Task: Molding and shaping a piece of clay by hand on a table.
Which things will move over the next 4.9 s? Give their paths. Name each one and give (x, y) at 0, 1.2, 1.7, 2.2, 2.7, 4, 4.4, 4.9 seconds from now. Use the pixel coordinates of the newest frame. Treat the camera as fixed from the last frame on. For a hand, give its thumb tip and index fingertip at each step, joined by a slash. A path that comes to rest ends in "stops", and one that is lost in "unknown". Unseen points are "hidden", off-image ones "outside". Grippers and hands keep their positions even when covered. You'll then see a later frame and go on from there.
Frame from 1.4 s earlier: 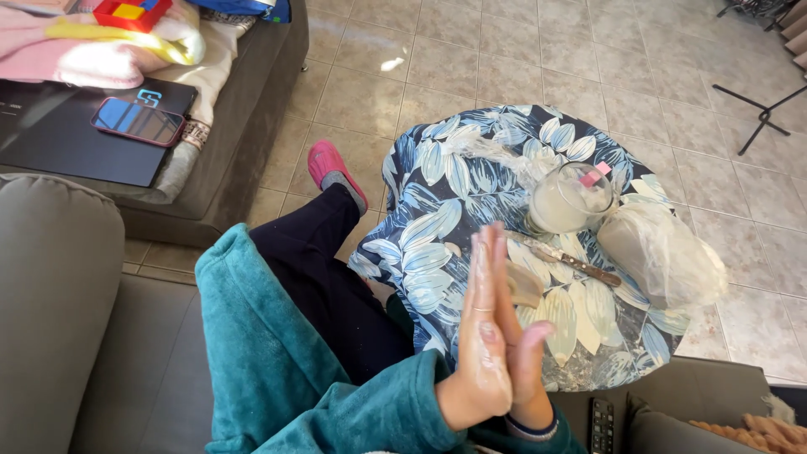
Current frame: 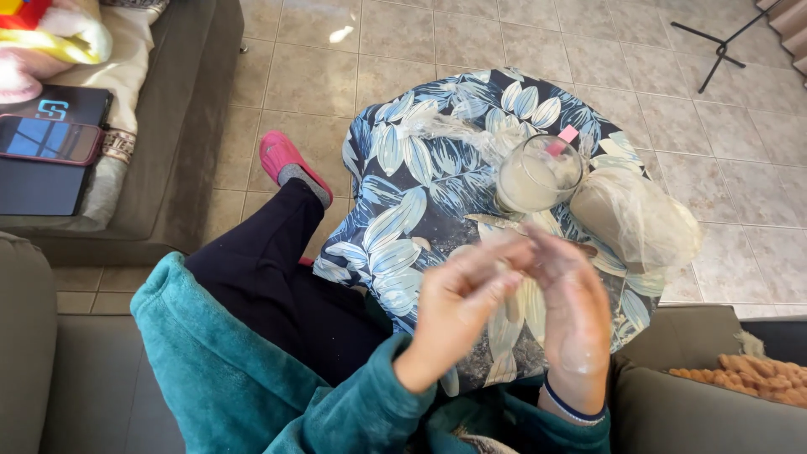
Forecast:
small rolled clay coil: hidden hidden (436, 343) (558, 341) (431, 334) (533, 276) (504, 272) (497, 273)
left hand: (513, 283)/(512, 241) (540, 450)/(530, 248) (355, 297)/(361, 195) (528, 382)/(514, 264) (318, 279)/(343, 198) (487, 291)/(497, 258) (493, 296)/(492, 261) (488, 284)/(499, 246)
right hand: (578, 274)/(543, 237) (520, 315)/(509, 257) (483, 384)/(439, 285) (641, 299)/(617, 202) (456, 347)/(414, 295) (524, 279)/(530, 261) (510, 280)/(509, 264) (502, 279)/(500, 267)

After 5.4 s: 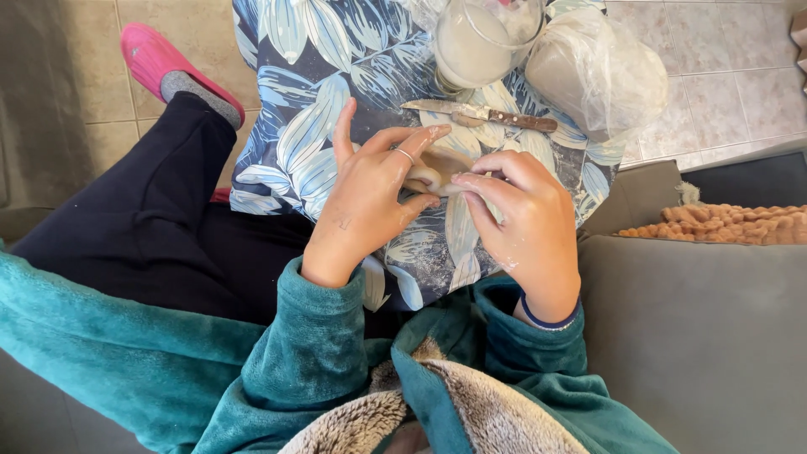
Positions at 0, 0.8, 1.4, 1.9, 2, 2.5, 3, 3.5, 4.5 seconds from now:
small rolled clay coil: (453, 188) (468, 178) (475, 185) (461, 185) (460, 187) stops
left hand: (438, 196)/(453, 122) (442, 194)/(448, 141) (443, 195)/(455, 171) (422, 212)/(429, 162) (410, 209)/(412, 160) (435, 213)/(426, 172) (437, 208)/(425, 183) (409, 213)/(404, 167) (431, 215)/(424, 192)
right hand: (461, 195)/(456, 183) (460, 193)/(468, 126) (500, 197)/(494, 170) (477, 197)/(484, 177) (474, 200)/(485, 180) (472, 202)/(485, 186) (465, 203)/(475, 187) (453, 213)/(463, 178) (439, 208)/(453, 181)

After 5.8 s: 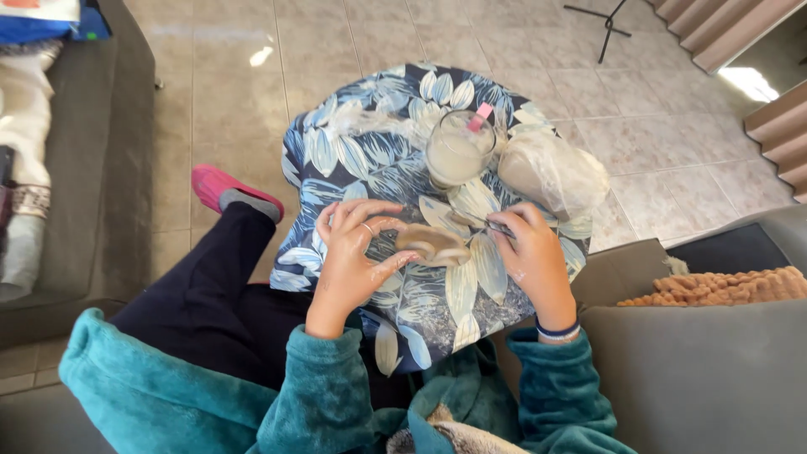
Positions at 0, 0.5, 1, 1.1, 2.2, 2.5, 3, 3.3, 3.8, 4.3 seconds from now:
wooden-handled knife: (477, 222) (459, 237) (457, 246) (459, 250) (499, 290) stops
left hand: (419, 258)/(403, 229) (417, 258)/(396, 210) (416, 256)/(407, 245) (418, 258)/(408, 249) (432, 277)/(425, 243) (432, 276)/(419, 253) stops
right hand: (489, 234)/(491, 220) (483, 251)/(487, 237) (467, 257)/(472, 246) (467, 254)/(473, 245) (526, 306)/(518, 293) stops

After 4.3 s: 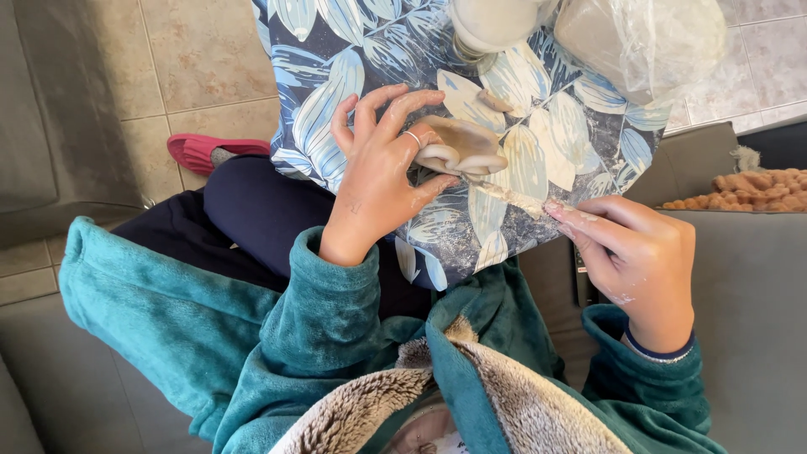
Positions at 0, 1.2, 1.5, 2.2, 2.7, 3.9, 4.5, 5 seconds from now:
small molded clay dish: (458, 144) (459, 143) (458, 144) (460, 142) (461, 146) (456, 143) (455, 150) (452, 161)
wooden-handled knife: (535, 207) (525, 203) (526, 206) (531, 202) (539, 201) (560, 195) (568, 158) (560, 124)
right hand: (561, 220)/(559, 206) (552, 218)/(547, 203) (553, 218)/(549, 203) (553, 213)/(551, 201) (557, 217)/(550, 200) (577, 217)/(573, 199) (583, 180)/(578, 157) (586, 67)/(570, 41)

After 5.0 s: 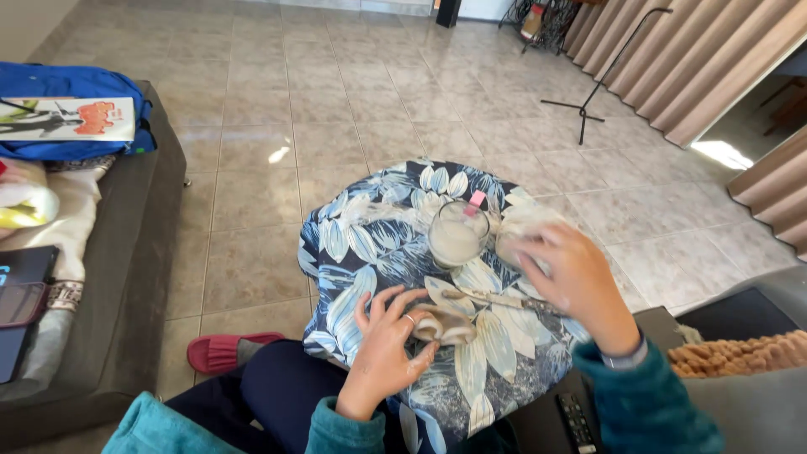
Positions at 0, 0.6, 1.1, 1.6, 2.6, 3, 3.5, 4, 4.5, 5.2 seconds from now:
left hand: (436, 348)/(430, 324) (436, 348)/(428, 321) (437, 347)/(430, 320) (439, 354)/(427, 317) (434, 345)/(433, 325) (436, 344)/(428, 322) (435, 337)/(432, 324) (420, 327)/(434, 321) (420, 329)/(436, 321) (446, 361)/(430, 322)
right hand: (516, 262)/(503, 248) (471, 231)/(460, 231) (473, 230)/(455, 226) (482, 357)/(470, 334) (466, 374)/(452, 340) (457, 380)/(445, 339) (458, 382)/(445, 339) (469, 380)/(452, 343) (467, 377)/(448, 342) (458, 353)/(456, 333)

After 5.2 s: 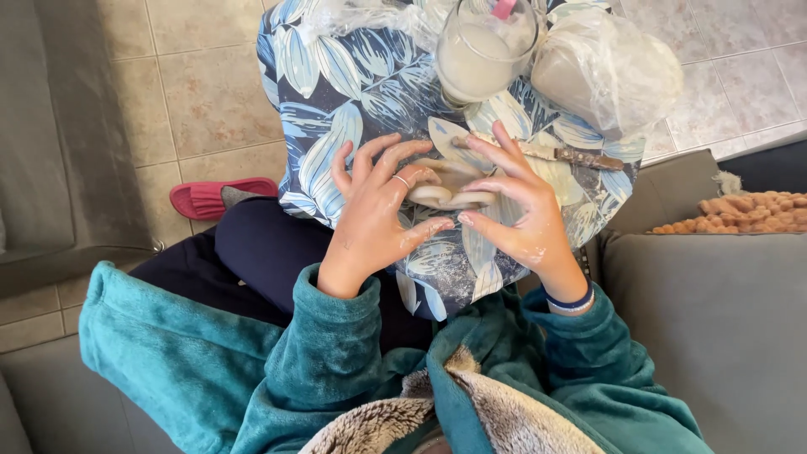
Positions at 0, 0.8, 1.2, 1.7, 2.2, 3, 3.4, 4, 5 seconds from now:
small rolled clay coil: (473, 198) (472, 210) (471, 222) (472, 217) (471, 219) (470, 216) stops
small molded clay dish: (448, 183) (448, 196) (447, 203) (445, 200) (445, 203) (444, 200) stops
left hand: (450, 229)/(434, 183) (444, 233)/(438, 203) (439, 232)/(438, 208) (447, 234)/(439, 210) (446, 236)/(439, 214) (442, 230)/(437, 212) (454, 234)/(432, 205) (439, 229)/(431, 209) (435, 232)/(428, 211)
right hand: (465, 220)/(465, 196) (451, 228)/(456, 210) (449, 233)/(454, 217) (454, 230)/(456, 214) (451, 232)/(455, 218) (462, 234)/(456, 214) (463, 231)/(454, 196) (464, 231)/(451, 203) (471, 229)/(451, 205)

